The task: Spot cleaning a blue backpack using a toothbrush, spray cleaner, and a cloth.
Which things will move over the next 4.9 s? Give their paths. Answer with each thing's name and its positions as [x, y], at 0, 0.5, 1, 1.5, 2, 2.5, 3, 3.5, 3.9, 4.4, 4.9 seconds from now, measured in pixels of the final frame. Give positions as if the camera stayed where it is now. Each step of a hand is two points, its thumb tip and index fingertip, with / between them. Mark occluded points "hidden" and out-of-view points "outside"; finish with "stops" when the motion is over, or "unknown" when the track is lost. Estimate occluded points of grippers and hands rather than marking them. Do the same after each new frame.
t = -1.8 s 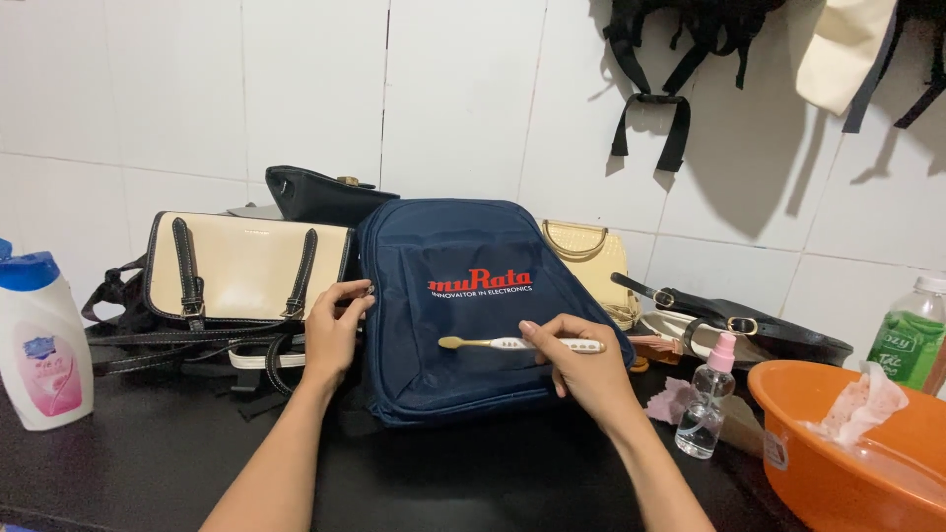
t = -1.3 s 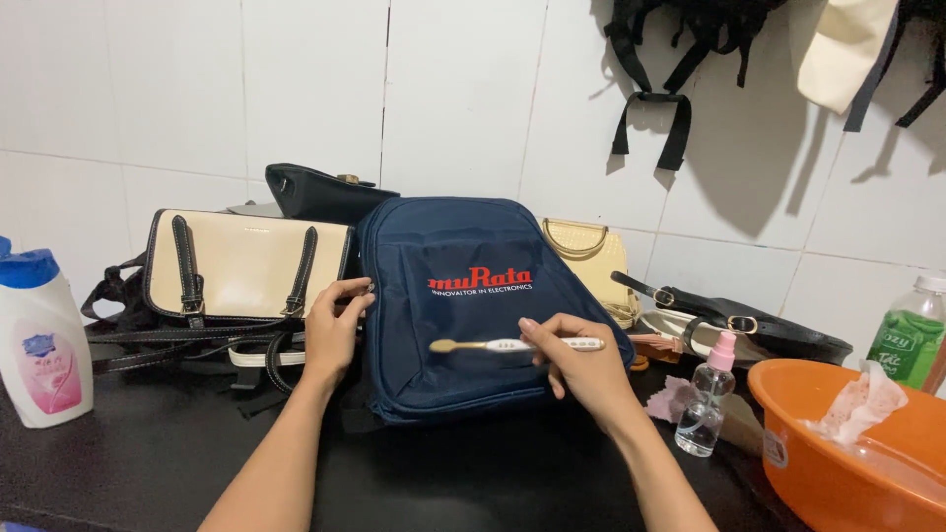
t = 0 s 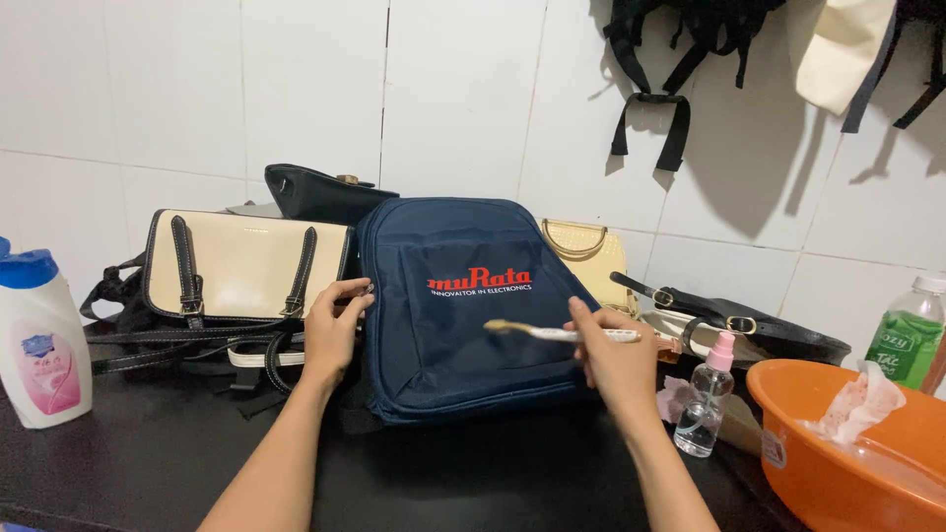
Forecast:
white and gold toothbrush: [562, 334] [602, 335] [589, 339] [532, 346] [521, 347] [524, 344] [513, 348] [534, 336] [543, 336] [555, 332] [561, 337]
right hand: [572, 304]/[569, 335] [625, 305]/[608, 326] [611, 309]/[598, 326] [538, 318]/[544, 347] [526, 328]/[533, 352] [527, 328]/[532, 336] [518, 335]/[525, 350] [538, 323]/[543, 342] [545, 315]/[551, 342] [561, 310]/[559, 337] [570, 303]/[565, 334]

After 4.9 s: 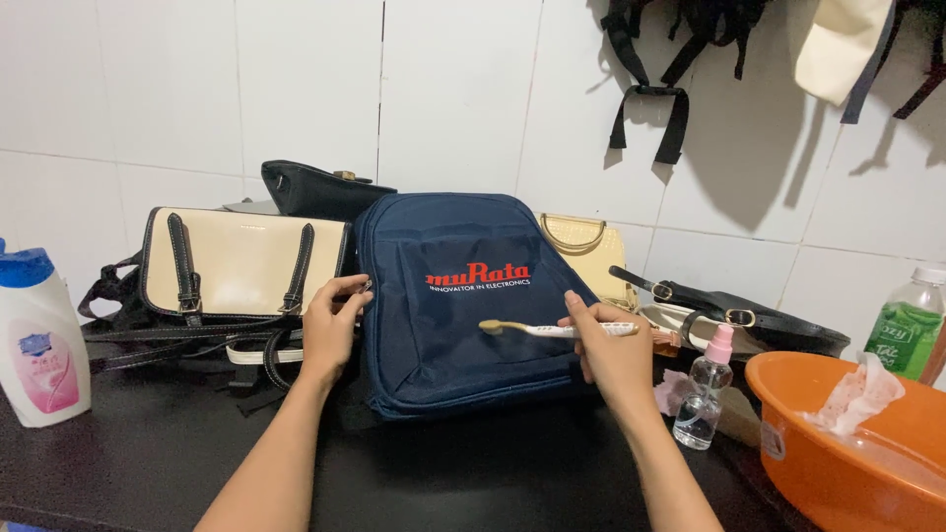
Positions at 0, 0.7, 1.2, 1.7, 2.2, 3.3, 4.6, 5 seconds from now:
white and gold toothbrush: [559, 331] [548, 333] [556, 327] [555, 333] [562, 339] [567, 332] [553, 336] [577, 320]
right hand: [568, 297]/[564, 328] [557, 301]/[553, 330] [562, 302]/[558, 326] [567, 299]/[560, 326] [578, 301]/[567, 331] [582, 301]/[573, 327] [568, 305]/[566, 336] [588, 300]/[583, 323]

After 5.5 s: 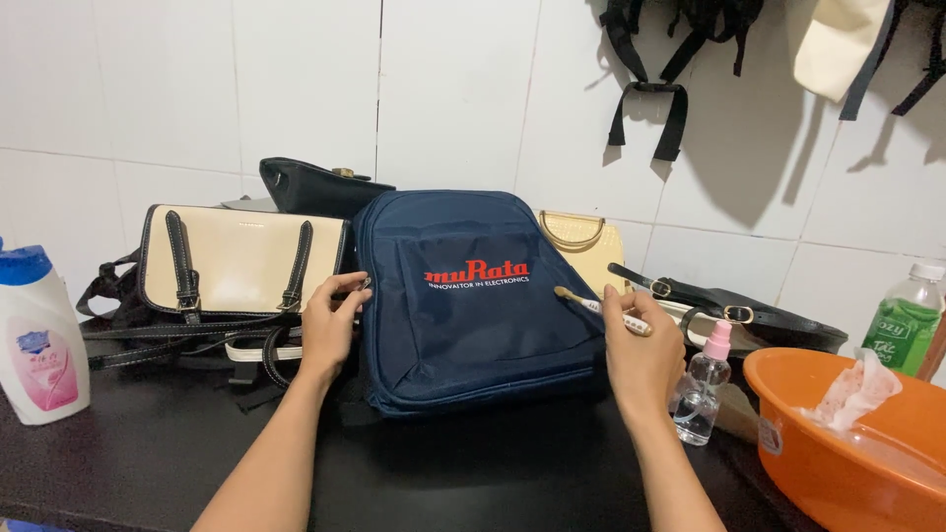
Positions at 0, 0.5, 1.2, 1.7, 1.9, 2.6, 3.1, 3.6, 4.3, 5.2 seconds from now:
white and gold toothbrush: [600, 309] [530, 340] [586, 315] [569, 334] [608, 323] [578, 335] [553, 321] [605, 330] [589, 332] [539, 332]
right hand: [611, 292]/[604, 318] [538, 316]/[546, 344] [597, 295]/[593, 314] [587, 297]/[576, 316] [630, 295]/[614, 317] [600, 304]/[586, 320] [556, 306]/[557, 322] [634, 307]/[613, 314] [615, 310]/[596, 317] [550, 310]/[550, 331]

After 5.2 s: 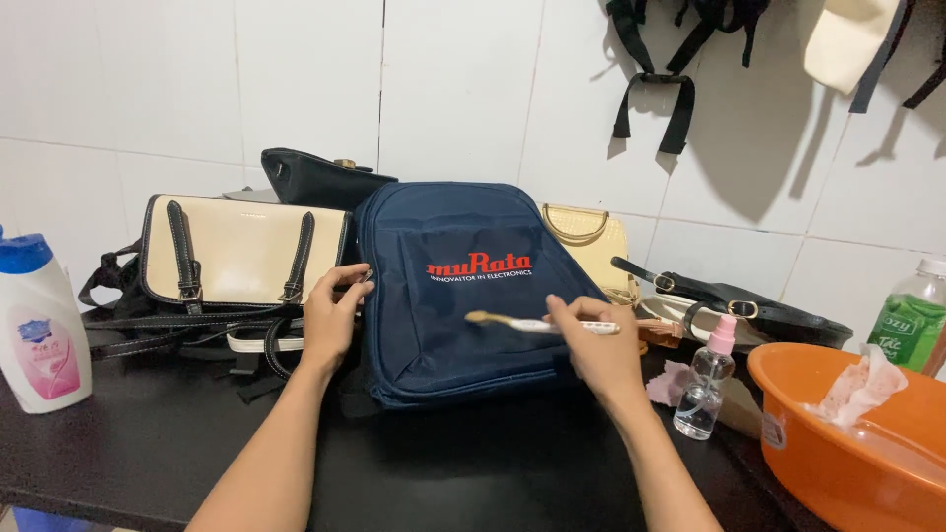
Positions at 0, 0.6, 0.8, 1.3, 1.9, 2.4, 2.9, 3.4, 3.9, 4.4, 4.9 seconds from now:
white and gold toothbrush: [541, 325] [539, 326] [563, 330] [538, 330] [531, 330] [538, 329] [565, 322] [584, 317] [596, 317] [560, 328] [524, 329]
right hand: [553, 304]/[552, 325] [546, 305]/[548, 335] [580, 297]/[572, 320] [550, 305]/[555, 334] [542, 307]/[547, 336] [549, 307]/[555, 334] [579, 299]/[572, 322] [603, 300]/[591, 313] [623, 305]/[611, 313] [577, 304]/[570, 322] [533, 307]/[541, 331]

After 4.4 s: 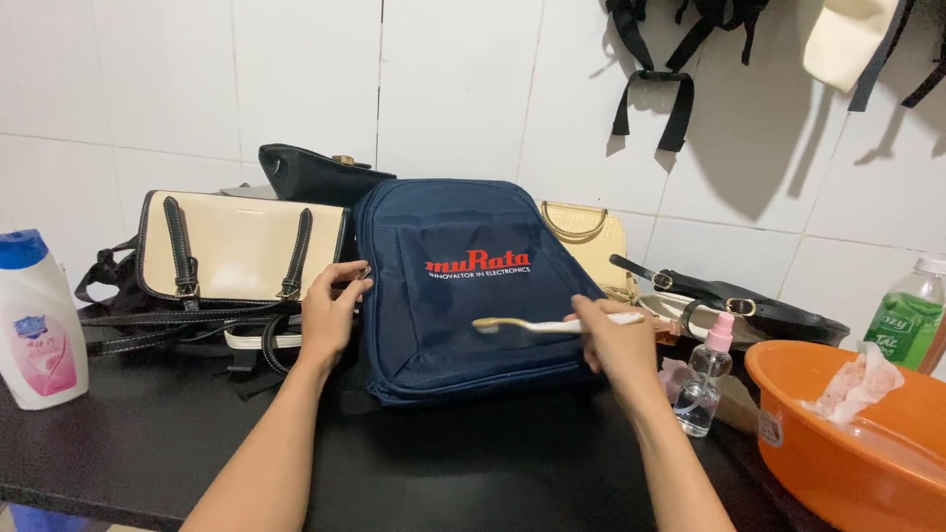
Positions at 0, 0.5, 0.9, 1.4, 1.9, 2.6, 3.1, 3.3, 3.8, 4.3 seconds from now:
white and gold toothbrush: [557, 325] [522, 326] [524, 323] [546, 308] [510, 320] [533, 318] [523, 345] [580, 344] [579, 374] [580, 399]
right hand: [574, 301]/[568, 319] [531, 304]/[539, 329] [544, 288]/[536, 314] [560, 303]/[566, 306] [524, 332]/[527, 322] [543, 328]/[546, 328] [540, 358]/[540, 358] [586, 356]/[586, 368] [584, 393]/[582, 390] [585, 433]/[594, 442]

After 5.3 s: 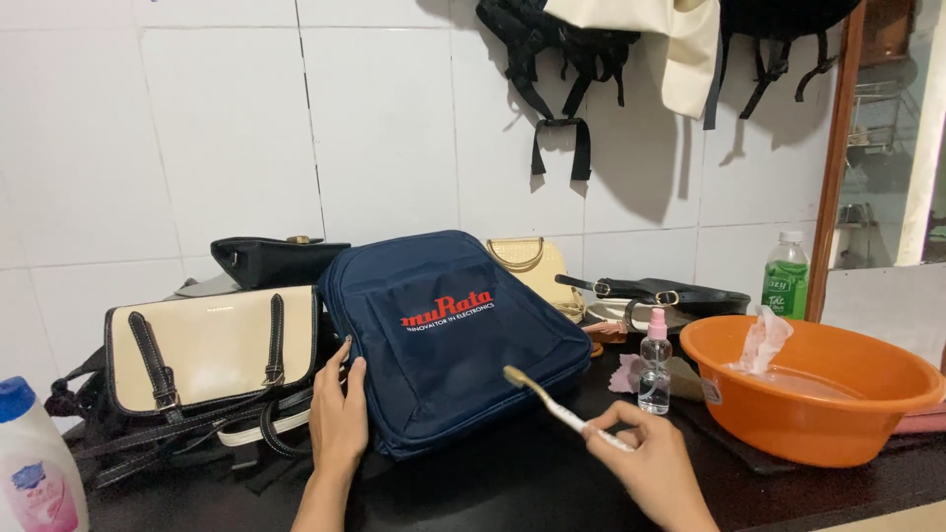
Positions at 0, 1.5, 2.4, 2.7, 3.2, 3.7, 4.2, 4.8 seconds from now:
white and gold toothbrush: [569, 417] [602, 457] stops
small pink cloth: [627, 374] hidden [625, 322] [519, 346] [523, 350] [546, 352] [466, 380] [480, 382]
left hand: [354, 361]/[347, 343] [348, 363]/[346, 346] [347, 367]/[345, 348] [350, 362]/[346, 343] [470, 360]/[482, 339] [534, 356]/[541, 354] [433, 390]/[440, 397] [451, 394]/[455, 409]
right hand: [586, 439]/[593, 448] [619, 381]/[621, 393] [608, 256]/[603, 265] [492, 314]/[490, 302] [571, 346]/[561, 343] [575, 353]/[563, 339] [577, 351]/[565, 335] [576, 371]/[571, 350]

